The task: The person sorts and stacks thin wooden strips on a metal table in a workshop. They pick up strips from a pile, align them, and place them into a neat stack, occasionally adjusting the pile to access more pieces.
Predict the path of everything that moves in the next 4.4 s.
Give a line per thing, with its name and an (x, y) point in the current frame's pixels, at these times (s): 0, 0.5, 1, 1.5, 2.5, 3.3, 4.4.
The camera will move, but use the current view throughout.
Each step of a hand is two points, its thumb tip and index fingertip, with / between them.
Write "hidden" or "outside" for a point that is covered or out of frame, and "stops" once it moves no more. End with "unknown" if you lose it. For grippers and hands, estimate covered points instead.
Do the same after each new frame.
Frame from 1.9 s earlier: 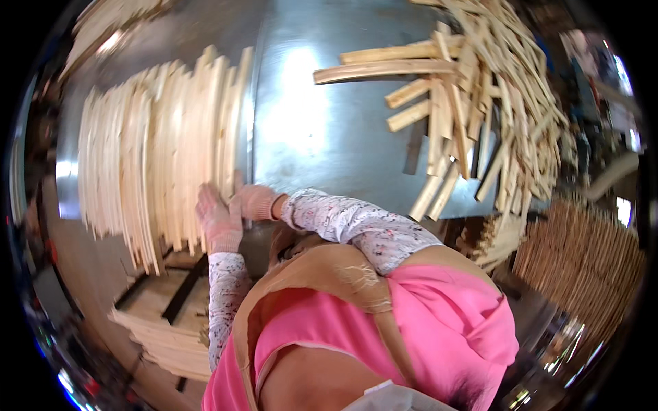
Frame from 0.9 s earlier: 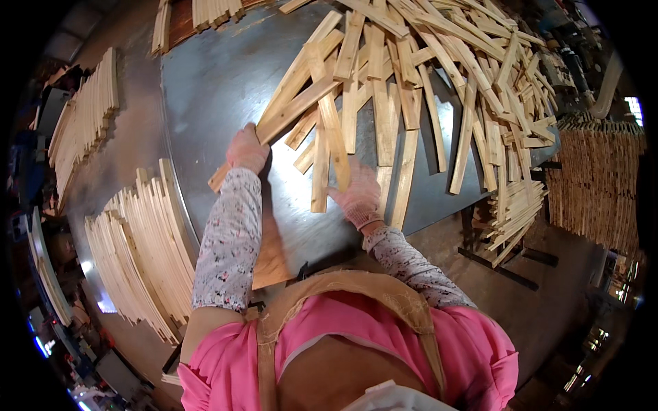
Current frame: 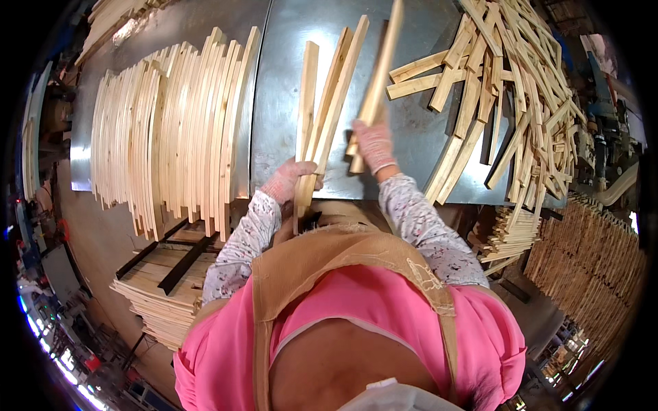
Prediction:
bunch of wooden strips: (325, 111) (315, 115) (304, 117) (304, 111) (246, 119) stops
knotted wooden strip: hidden hidden hidden hidden (389, 68) (487, 90) (561, 241)
left hand: (318, 166)/(324, 163) (293, 137)/(305, 137) (303, 141)/(294, 135) (297, 134)/(298, 127) (379, 100)/(381, 95) (429, 128)/(417, 97) (408, 110)/(389, 89)
right hand: (354, 122)/(384, 103) (318, 151)/(323, 131) (308, 162)/(312, 142) (301, 160)/(310, 141) (393, 134)/(386, 129) (487, 131)/(473, 131) (536, 254)/(535, 247)

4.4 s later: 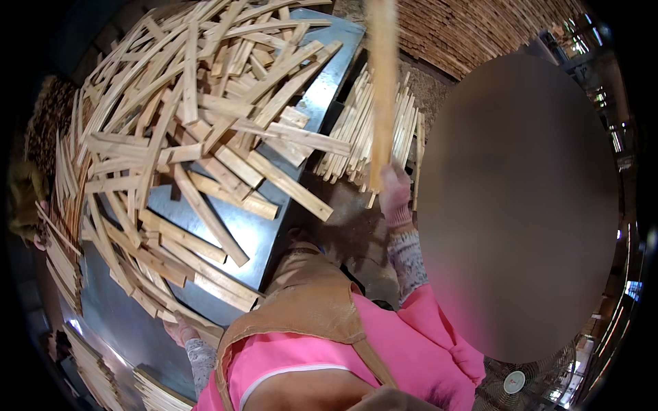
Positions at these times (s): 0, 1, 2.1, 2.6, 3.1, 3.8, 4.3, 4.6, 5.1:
bunch of pale wooden strips: hidden (174, 337) (121, 270) (131, 304) (169, 370) (180, 390) stops
bunch of flat wooden strips: hidden hidden hidden (171, 299) (171, 299) (171, 299) (176, 295) (197, 267) (190, 304)
left hand: (176, 311)/(162, 317) (194, 338)/(191, 339) (142, 270)/(138, 272) (146, 311)/(149, 300) (196, 383)/(198, 370) (223, 401)/(215, 398) (222, 361)/(203, 353) (233, 334)/(208, 320) (205, 341)/(201, 331)
right hand: (382, 168)/(373, 157) (315, 262)/(314, 260) (201, 306)/(189, 276) (182, 309)/(173, 281) (190, 370)/(190, 357) (220, 394)/(214, 384) (205, 325)/(192, 308) (246, 290)/(240, 266) (212, 330)/(219, 314)

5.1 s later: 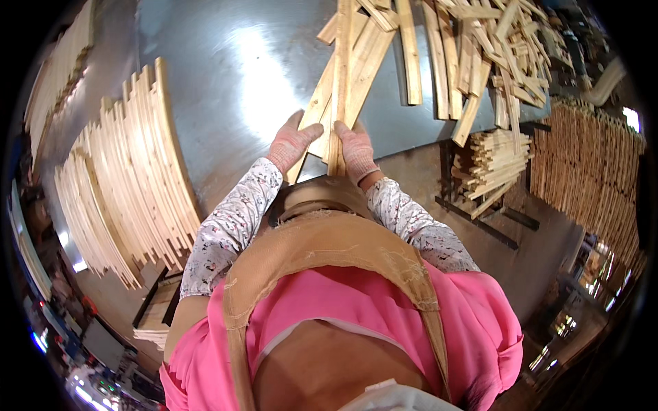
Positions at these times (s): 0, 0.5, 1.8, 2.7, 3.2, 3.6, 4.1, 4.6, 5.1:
bunch of flat wooden strips: (341, 87) (221, 125) (186, 154) (209, 135) (199, 134) (199, 134) hidden hidden hidden
single wooden strip: hidden hidden (194, 7) (194, 7) (195, 9) (199, 84) (186, 126) hidden hidden
wide row of aligned wooden strips: (136, 175) (136, 175) (136, 175) (136, 175) (136, 175) (136, 175) (157, 169) (168, 132) (174, 122)
left hand: (315, 128)/(300, 117) (233, 183)/(229, 168) (168, 192)/(151, 180) (128, 241)/(115, 238) (168, 247)/(156, 254) (163, 251)/(164, 253) (153, 253)/(159, 250) (168, 198)/(160, 198) (147, 157)/(140, 157)
right hand: (332, 127)/(340, 124) (237, 171)/(248, 155) (183, 196)/(178, 165) (197, 149)/(207, 127) (195, 32)/(203, 35) (215, 112)/(222, 94) (216, 190)/(220, 150) (216, 84)/(222, 64) (193, 72)/(199, 52)

